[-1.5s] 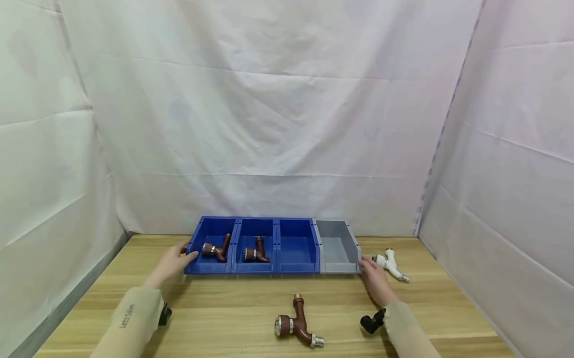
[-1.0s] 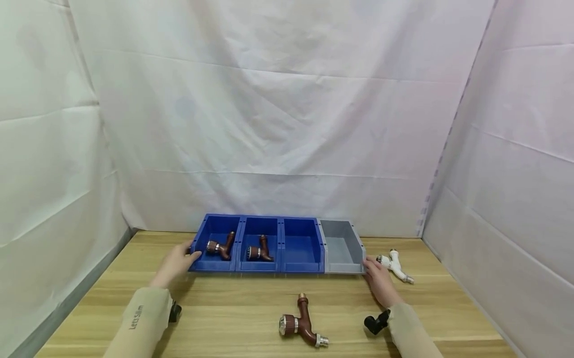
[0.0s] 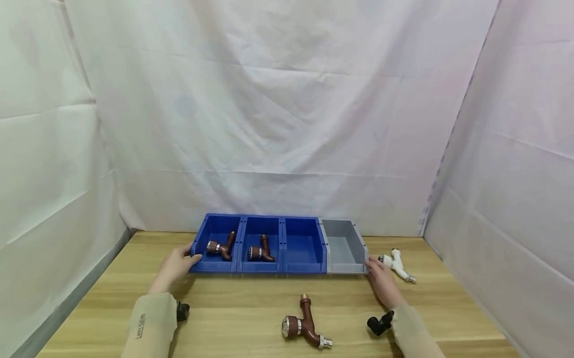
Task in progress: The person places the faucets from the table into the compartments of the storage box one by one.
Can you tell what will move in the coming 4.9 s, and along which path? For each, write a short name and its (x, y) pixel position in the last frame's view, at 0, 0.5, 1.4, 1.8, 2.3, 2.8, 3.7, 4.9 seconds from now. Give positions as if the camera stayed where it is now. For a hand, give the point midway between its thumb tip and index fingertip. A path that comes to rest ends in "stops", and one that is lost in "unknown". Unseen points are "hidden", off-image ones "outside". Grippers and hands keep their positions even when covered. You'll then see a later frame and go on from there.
right hand: (368, 260) (373, 258) (328, 282) (303, 316) (301, 327) (298, 336) (297, 336) (300, 325)

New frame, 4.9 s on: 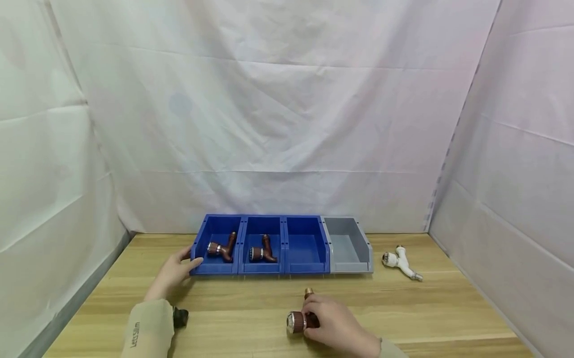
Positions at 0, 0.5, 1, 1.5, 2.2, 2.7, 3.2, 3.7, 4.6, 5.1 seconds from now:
brown faucet: (310, 321) (311, 319) (312, 317) (313, 314) (313, 307) (314, 304) (316, 299) (317, 290) (316, 283) (316, 277)
right hand: (304, 328) (305, 325) (306, 323) (306, 320) (308, 313) (309, 308) (310, 304) (310, 295) (309, 287) (309, 282)

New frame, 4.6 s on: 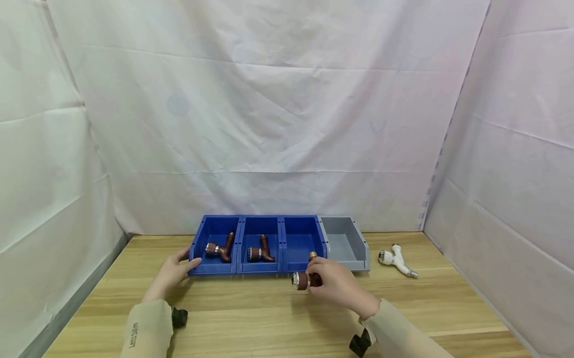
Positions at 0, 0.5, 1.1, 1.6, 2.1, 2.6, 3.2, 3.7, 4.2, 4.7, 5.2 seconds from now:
brown faucet: (314, 280) (314, 275) (312, 270) (311, 269) (311, 268) (311, 265) (311, 261) (311, 258) (312, 256) (312, 253) (310, 251)
right hand: (308, 285) (307, 280) (307, 276) (306, 273) (305, 272) (305, 269) (304, 266) (304, 264) (305, 262) (304, 259) (303, 257)

